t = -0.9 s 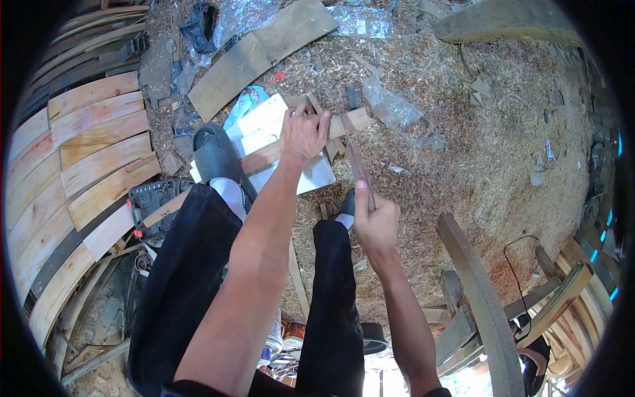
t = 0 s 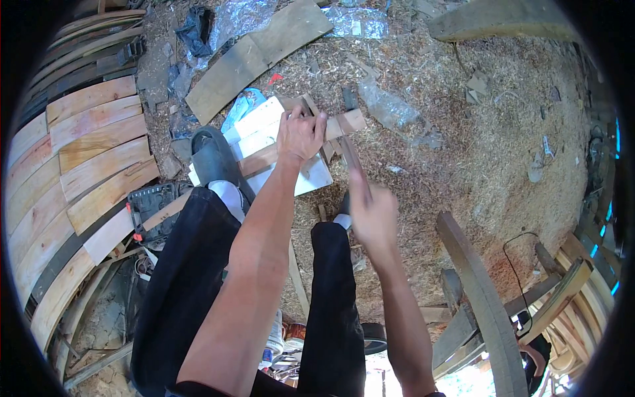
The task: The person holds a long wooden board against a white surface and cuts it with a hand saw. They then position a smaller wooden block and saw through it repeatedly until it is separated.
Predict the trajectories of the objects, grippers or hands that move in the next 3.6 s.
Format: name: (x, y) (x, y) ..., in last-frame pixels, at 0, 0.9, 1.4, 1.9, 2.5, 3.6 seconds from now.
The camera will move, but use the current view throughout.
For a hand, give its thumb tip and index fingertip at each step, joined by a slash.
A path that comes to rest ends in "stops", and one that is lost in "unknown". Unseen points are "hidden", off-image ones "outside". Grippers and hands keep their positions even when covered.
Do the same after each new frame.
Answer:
hand saw with wooden handle: (349, 154) (370, 211) (336, 118) (343, 133) (350, 152) (371, 206)
right hand: (354, 174)/(356, 198) (374, 246)/(375, 270) (344, 144)/(342, 165) (343, 148)/(347, 170) (352, 176)/(353, 191) (375, 238)/(375, 257)

